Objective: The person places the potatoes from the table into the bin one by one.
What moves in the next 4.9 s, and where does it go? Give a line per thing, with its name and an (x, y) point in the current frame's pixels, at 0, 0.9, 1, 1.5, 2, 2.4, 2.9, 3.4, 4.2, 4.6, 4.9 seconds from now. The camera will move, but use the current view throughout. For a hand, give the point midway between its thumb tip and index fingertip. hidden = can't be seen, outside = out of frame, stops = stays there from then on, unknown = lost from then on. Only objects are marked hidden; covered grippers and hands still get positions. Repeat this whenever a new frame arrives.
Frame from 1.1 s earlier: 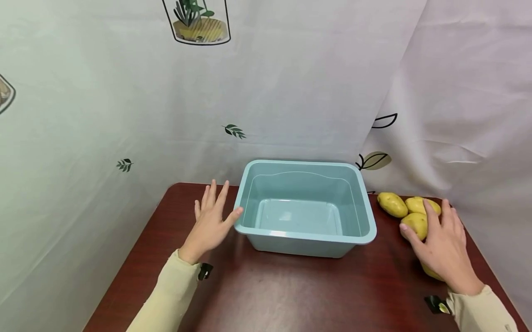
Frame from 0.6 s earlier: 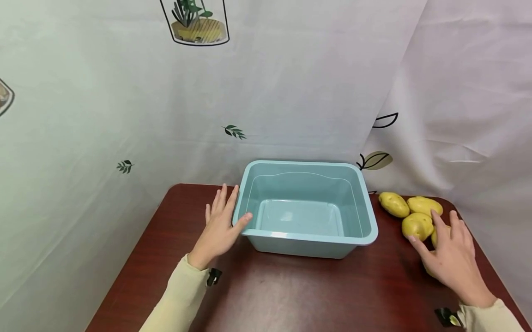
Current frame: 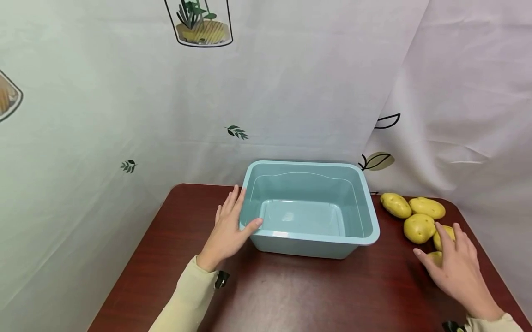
yellow potato: (437, 262) (437, 262) (437, 262) (437, 262) (437, 262) (437, 264) (437, 264) (437, 266) (431, 260) (430, 256) (428, 254)
right hand: (430, 238) (430, 252) (430, 252) (432, 256) (433, 260) (440, 261) (439, 260) (440, 260) (436, 252) (435, 248) (433, 247)

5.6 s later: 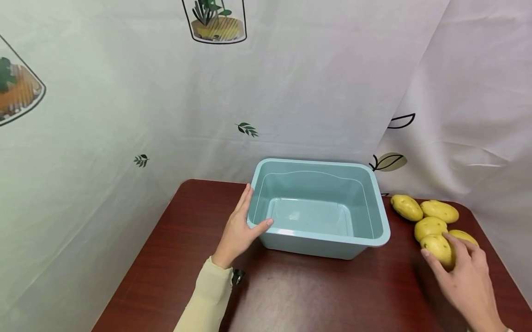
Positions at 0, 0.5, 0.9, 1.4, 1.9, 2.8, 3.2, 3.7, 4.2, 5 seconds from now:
yellow potato: (438, 251) (437, 246) (436, 241) (433, 237) (428, 232) (420, 225) (416, 221) (411, 219) (406, 214) (389, 206)
right hand: (440, 244) (438, 239) (435, 235) (432, 232) (427, 227) (418, 220) (414, 219) (408, 216) (402, 212) (381, 207)

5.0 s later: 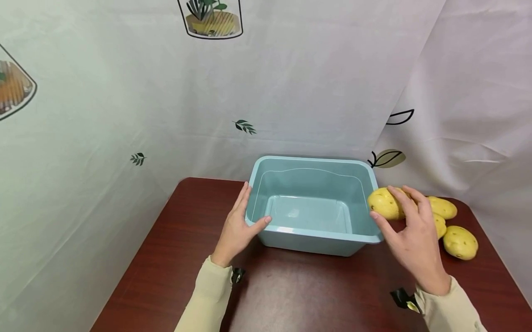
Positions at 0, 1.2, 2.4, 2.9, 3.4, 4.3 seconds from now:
yellow potato: (387, 204) (360, 203) (325, 219) stops
right hand: (379, 205) (350, 207) (347, 212) (350, 208) (363, 207) (383, 208)

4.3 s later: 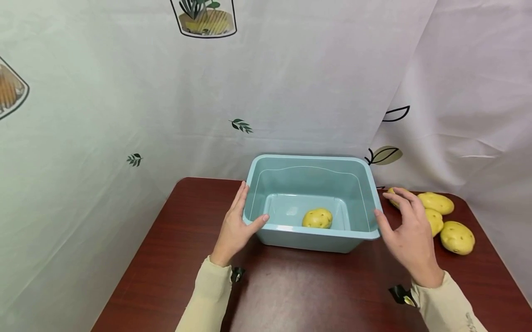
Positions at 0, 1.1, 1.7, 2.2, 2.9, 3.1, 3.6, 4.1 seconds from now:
right hand: (380, 206) (400, 213) (416, 216) (425, 220) (437, 226) (440, 227) (447, 229) (448, 229)

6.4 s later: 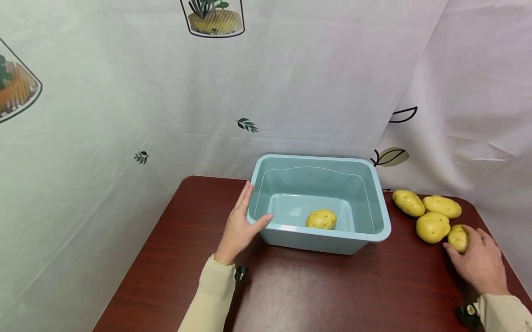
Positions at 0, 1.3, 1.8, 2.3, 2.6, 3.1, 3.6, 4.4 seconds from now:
yellow potato: (461, 239) (466, 234) (459, 228) (454, 223) (450, 221) (445, 218) (441, 217) (431, 214)
right hand: (462, 236) (466, 231) (460, 225) (454, 220) (450, 218) (444, 215) (439, 215) (427, 213)

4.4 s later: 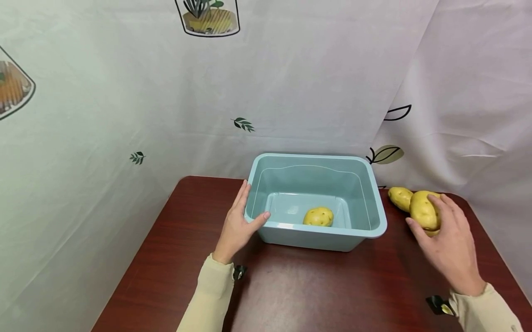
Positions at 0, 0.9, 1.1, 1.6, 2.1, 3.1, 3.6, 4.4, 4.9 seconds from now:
yellow potato: (426, 210) (419, 206) (416, 206) (406, 203) (398, 201) (383, 197) (369, 196) (356, 196) (355, 201)
right hand: (422, 209) (414, 206) (412, 205) (401, 205) (393, 204) (376, 200) (363, 200) (347, 202) (346, 205)

